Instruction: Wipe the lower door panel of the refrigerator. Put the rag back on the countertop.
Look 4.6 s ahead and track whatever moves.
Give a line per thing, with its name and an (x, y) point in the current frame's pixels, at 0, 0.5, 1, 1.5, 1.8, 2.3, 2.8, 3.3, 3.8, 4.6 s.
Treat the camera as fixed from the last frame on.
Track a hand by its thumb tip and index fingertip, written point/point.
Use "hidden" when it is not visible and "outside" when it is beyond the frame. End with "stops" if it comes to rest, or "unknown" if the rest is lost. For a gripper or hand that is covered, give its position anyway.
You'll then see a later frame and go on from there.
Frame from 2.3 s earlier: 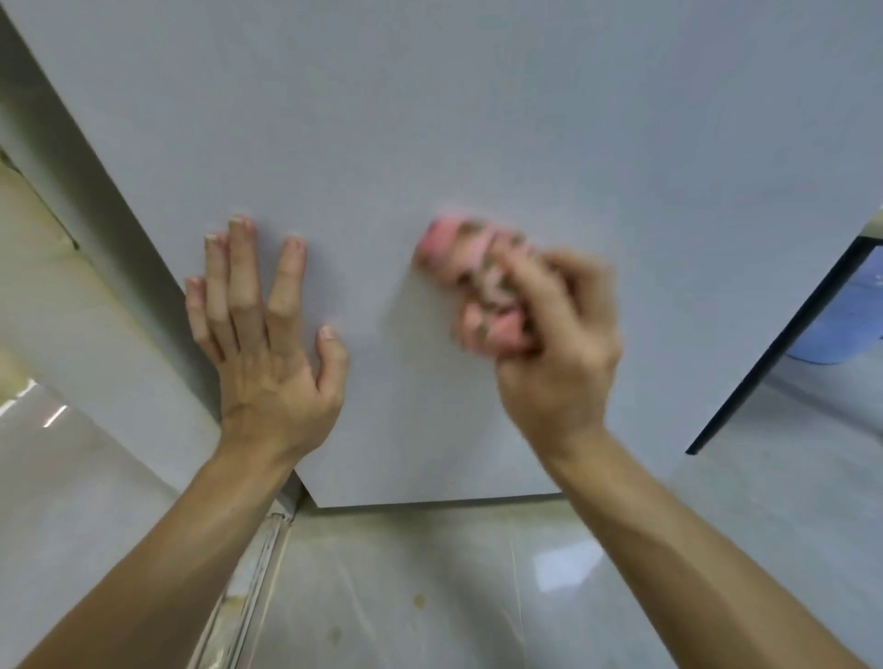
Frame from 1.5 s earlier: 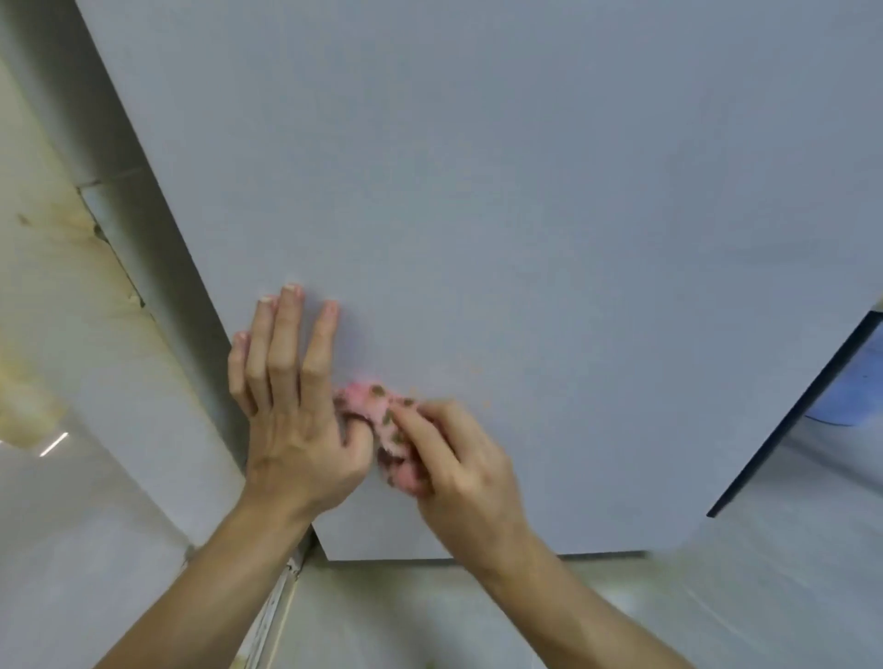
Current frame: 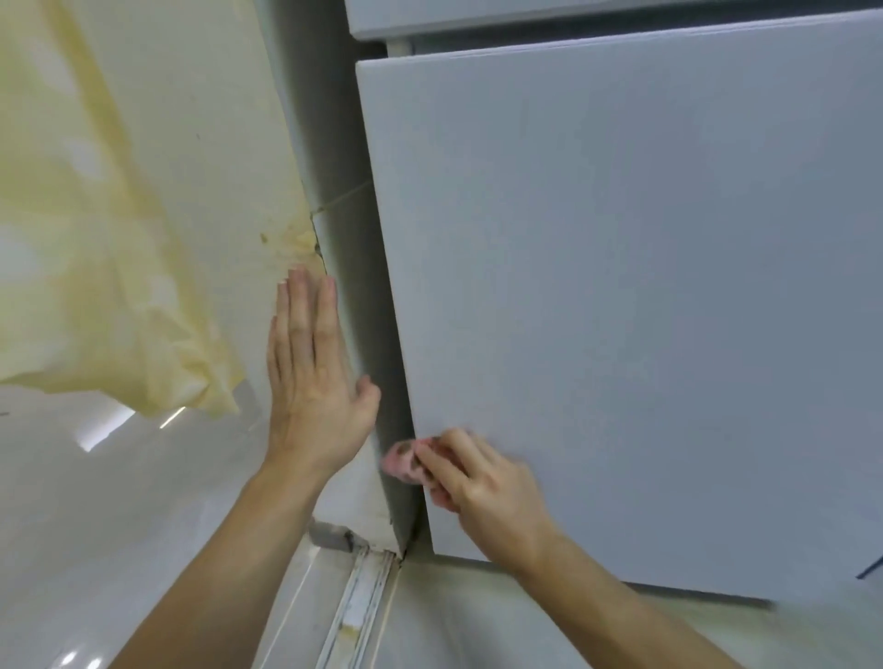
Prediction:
pink patterned rag: (414, 466) (405, 335) (557, 374) (545, 495) (698, 232) (575, 463) (707, 616) hidden hidden hidden
left hand: (360, 378)/(312, 276) (324, 369)/(312, 278) (439, 379)/(400, 302) (488, 379)/(440, 302) (473, 359)/(458, 296) (469, 360)/(485, 291) (672, 510)/(638, 458) unknown
right hand: (436, 471)/(420, 446) (428, 339)/(421, 301) (594, 377)/(571, 343) (572, 513)/(549, 473) (710, 263)/(734, 180) (586, 481)/(568, 439) (665, 552)/(685, 527) unknown

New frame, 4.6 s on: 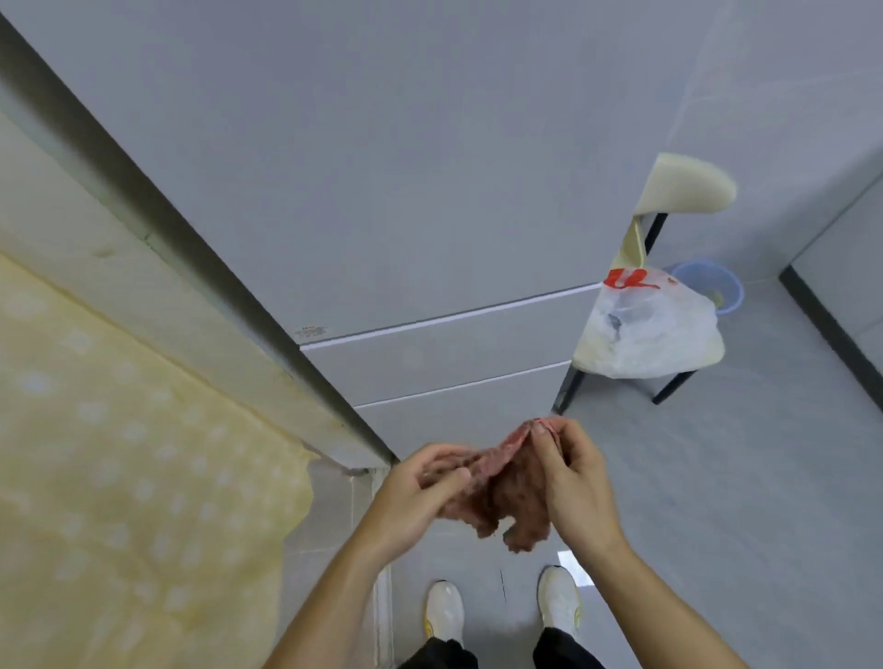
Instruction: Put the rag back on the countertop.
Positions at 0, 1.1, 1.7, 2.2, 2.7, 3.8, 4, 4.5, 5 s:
pink patterned rag: (499, 483) outside outside outside outside outside outside outside outside
left hand: (463, 470)/(471, 452) (660, 392)/(678, 389) (858, 311)/(876, 313) outside outside outside outside outside outside
right hand: (539, 427)/(528, 439) outside outside outside outside outside outside outside outside

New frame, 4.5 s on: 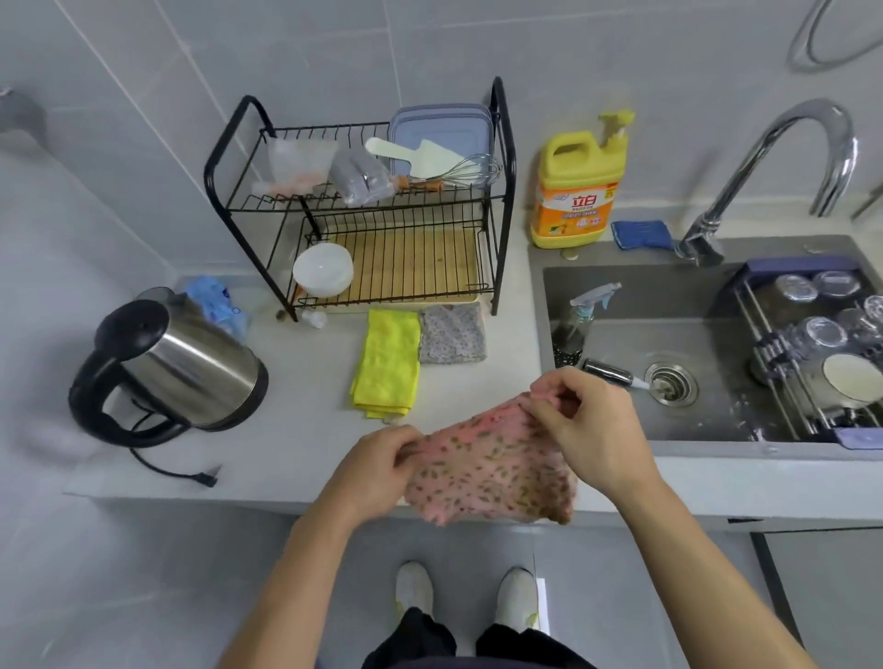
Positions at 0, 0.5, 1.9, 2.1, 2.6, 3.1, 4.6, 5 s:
pink patterned rag: (493, 465) (456, 420) (473, 449) (472, 452) (475, 451) (432, 438) (445, 453) (458, 359)
left hand: (419, 455)/(424, 460) (375, 363)/(388, 361) (398, 419)/(392, 404) (397, 455)/(386, 450) (418, 459)/(415, 452) (429, 454)/(435, 433) (425, 432)/(428, 416) (425, 380)/(429, 366)
right hand: (531, 402)/(531, 397) (554, 341)/(544, 342) (549, 432)/(564, 416) (546, 461)/(569, 472) (542, 462)/(550, 465) (422, 459)/(424, 454) (481, 435)/(469, 422) (495, 386)/(486, 371)

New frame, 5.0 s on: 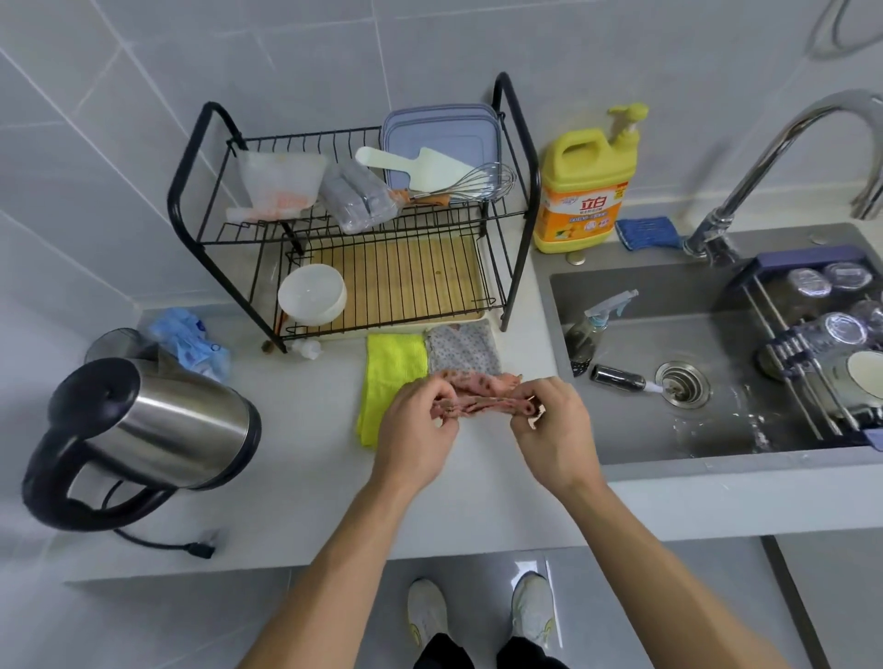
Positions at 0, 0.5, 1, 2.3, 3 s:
pink patterned rag: (481, 395) (473, 439) stops
left hand: (446, 421)/(451, 406) (452, 458)/(461, 449) (445, 435)/(459, 427) (442, 429)/(437, 439) (454, 466)/(455, 427)
right hand: (524, 421)/(514, 407) (491, 442)/(507, 431) (486, 430)/(491, 430) (454, 462)/(448, 456) (489, 458)/(489, 421)

